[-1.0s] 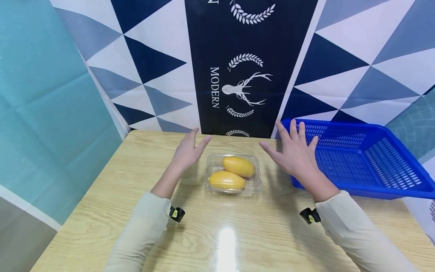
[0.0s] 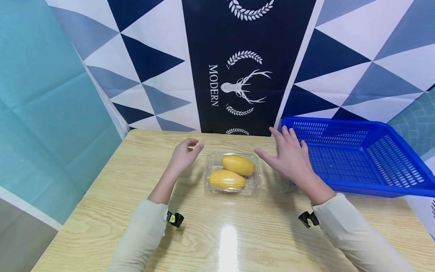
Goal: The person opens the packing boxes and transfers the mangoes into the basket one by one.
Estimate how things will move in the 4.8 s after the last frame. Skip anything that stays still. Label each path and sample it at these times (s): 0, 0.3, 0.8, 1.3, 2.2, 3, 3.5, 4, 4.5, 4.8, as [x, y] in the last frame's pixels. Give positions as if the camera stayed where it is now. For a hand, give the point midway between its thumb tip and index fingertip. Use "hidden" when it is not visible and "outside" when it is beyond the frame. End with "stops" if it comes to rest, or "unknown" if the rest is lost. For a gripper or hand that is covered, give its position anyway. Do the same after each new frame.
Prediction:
left hand: [207, 143] [207, 145] [206, 148] [207, 153] [211, 159] [212, 161] stops
right hand: [271, 138] [269, 142] [265, 147] [261, 152] [249, 164] [237, 173] [227, 177] [223, 181] stops

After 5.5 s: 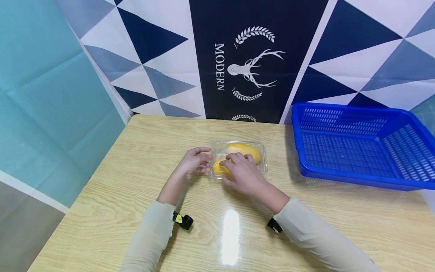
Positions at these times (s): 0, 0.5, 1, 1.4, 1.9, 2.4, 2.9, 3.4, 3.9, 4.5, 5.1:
right hand: [229, 171] [228, 171] [229, 171] [229, 170] [230, 170] [228, 171] [230, 171] [242, 168] [256, 165] [266, 168] [268, 173]

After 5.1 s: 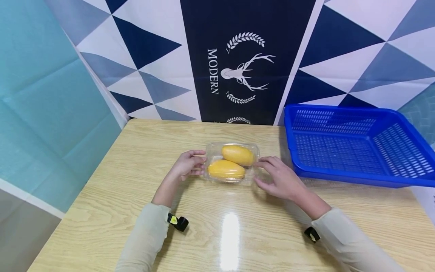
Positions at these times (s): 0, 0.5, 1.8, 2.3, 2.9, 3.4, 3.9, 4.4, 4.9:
left hand: [212, 157] [212, 156] [212, 156] [213, 156] [213, 156] [213, 156] [212, 156] [211, 153] [211, 147]
right hand: [261, 173] [260, 174] [256, 173] [257, 173] [258, 171] [258, 172] [257, 174] [258, 172] [259, 162]

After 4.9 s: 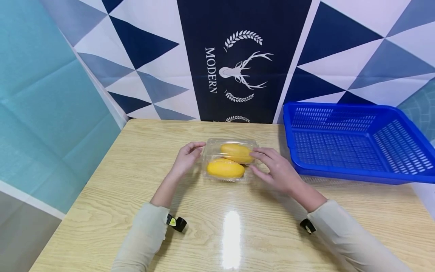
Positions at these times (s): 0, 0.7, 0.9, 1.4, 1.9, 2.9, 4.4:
clear plastic clamshell box with hinged lid: [230, 159] [231, 157] [231, 158] [231, 157] [231, 155] [230, 151] [231, 146]
left hand: [210, 146] [210, 144] [211, 144] [211, 141] [211, 138] [211, 132] [213, 130]
right hand: [258, 161] [260, 149] [260, 145] [263, 139] [266, 133] [266, 131] [265, 128]

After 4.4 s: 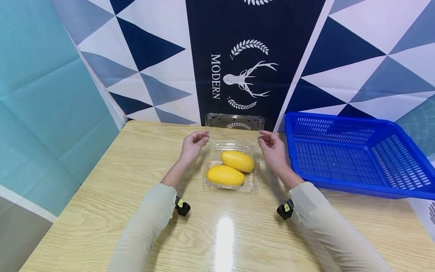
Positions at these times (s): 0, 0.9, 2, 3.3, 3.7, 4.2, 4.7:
right hand: [267, 136] [266, 137] [266, 136] [264, 141] [264, 142] stops

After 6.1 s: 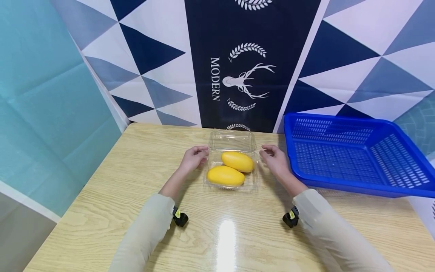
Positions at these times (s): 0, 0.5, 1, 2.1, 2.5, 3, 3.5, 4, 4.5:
right hand: [269, 149] [267, 150] [262, 152] [252, 152] [247, 155] [244, 157] [243, 158] stops

